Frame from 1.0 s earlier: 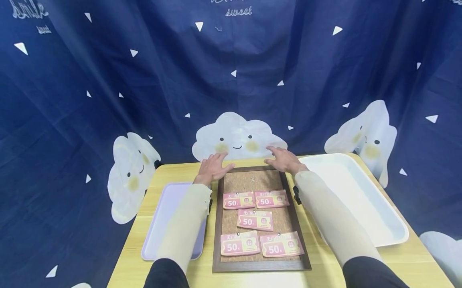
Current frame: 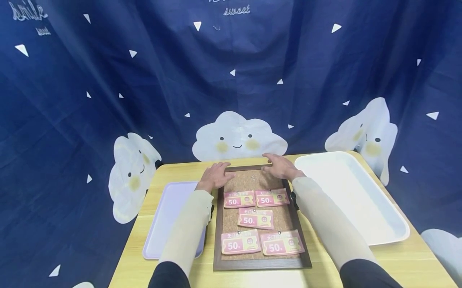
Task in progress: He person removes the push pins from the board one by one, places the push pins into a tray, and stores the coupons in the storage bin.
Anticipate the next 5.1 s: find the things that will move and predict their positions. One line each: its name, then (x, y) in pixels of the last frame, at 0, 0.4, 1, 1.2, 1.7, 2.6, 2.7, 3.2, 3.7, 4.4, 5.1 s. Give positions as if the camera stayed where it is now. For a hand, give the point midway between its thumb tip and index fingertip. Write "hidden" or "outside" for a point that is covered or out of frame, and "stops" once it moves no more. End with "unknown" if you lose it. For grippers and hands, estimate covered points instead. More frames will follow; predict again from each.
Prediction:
left hand: (231, 169) (232, 173) (233, 180) (233, 182) (235, 186) (237, 191) stops
right hand: (261, 161) (261, 165) (260, 169) (258, 172) (255, 177) (252, 184) (252, 185) (249, 189) (247, 191) (247, 194) (248, 197)

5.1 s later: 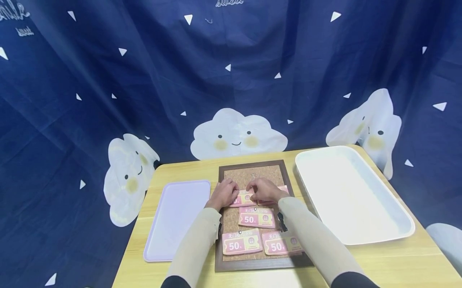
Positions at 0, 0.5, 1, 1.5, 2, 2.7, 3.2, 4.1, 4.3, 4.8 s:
pink and yellow coupon: (242, 198) (241, 199) (241, 198) (241, 199) (242, 197) (245, 193) (246, 190) (251, 182) (254, 181) (258, 179)
left hand: (236, 192) (236, 192) (236, 191) (236, 190) (236, 189) (236, 188) (234, 186) (229, 187) (228, 186) (223, 186)
right hand: (248, 196) (248, 196) (248, 196) (248, 196) (247, 194) (251, 189) (254, 185) (260, 177) (262, 174) (266, 172)

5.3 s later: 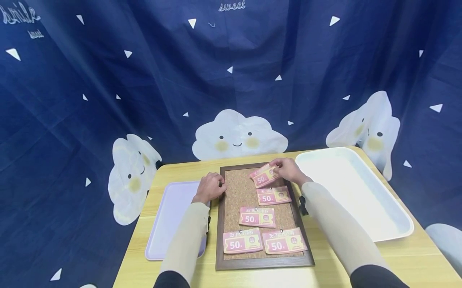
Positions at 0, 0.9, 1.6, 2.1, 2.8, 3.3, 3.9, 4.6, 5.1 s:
pink and yellow coupon: (265, 175) (275, 172) (281, 168) (281, 169) (290, 167) (294, 166) (298, 166) (305, 169) (308, 173)
left hand: (222, 185) (215, 185) (207, 189) (204, 191) (199, 194) (198, 196) stops
right hand: (272, 168) (282, 165) (289, 163) (292, 162) (303, 161) (308, 163) (312, 167) (315, 173) (317, 177)

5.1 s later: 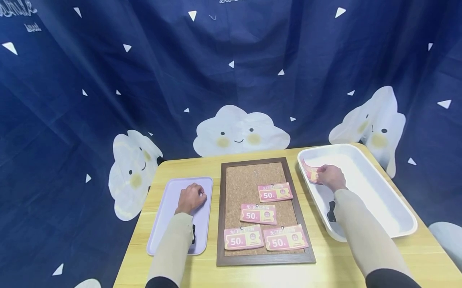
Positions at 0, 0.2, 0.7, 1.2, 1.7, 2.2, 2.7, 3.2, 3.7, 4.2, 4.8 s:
left hand: (201, 195) (201, 196) (200, 194) (204, 186) (209, 182) (214, 180) (217, 180) (220, 181) (225, 184) (229, 183) (237, 183)
right hand: (320, 174) (321, 176) (327, 174) (322, 163) (311, 154) (301, 151) (296, 153) (290, 157) (286, 160) (283, 162) (279, 171)

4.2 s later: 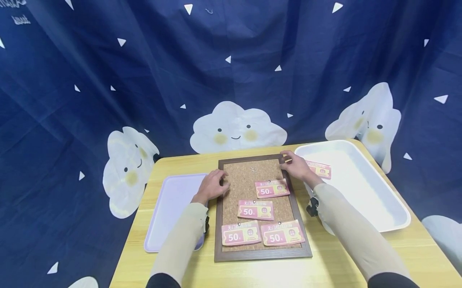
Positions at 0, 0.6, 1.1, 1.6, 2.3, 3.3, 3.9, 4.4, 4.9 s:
left hand: (226, 180) (234, 180) (241, 180) (248, 182) (255, 183) (266, 183) stops
right hand: (280, 159) (277, 168) (276, 175) (277, 181) (277, 184) (278, 187) stops

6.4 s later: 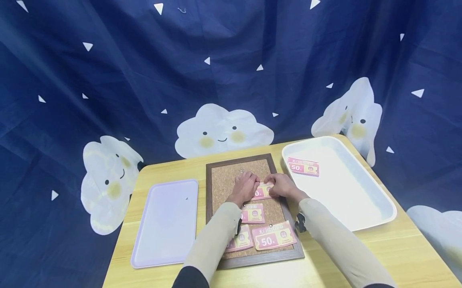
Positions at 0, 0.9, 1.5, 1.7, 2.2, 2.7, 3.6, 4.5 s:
pink and yellow coupon: (264, 190) (264, 190) (264, 191) (263, 191) (263, 190) (262, 186) (268, 173) (277, 170)
left hand: (257, 183) (257, 183) (257, 182) (256, 181) (254, 181) (250, 179) (227, 177) (213, 180)
right hand: (267, 188) (268, 190) (268, 189) (267, 189) (267, 189) (266, 181) (273, 168) (283, 164)

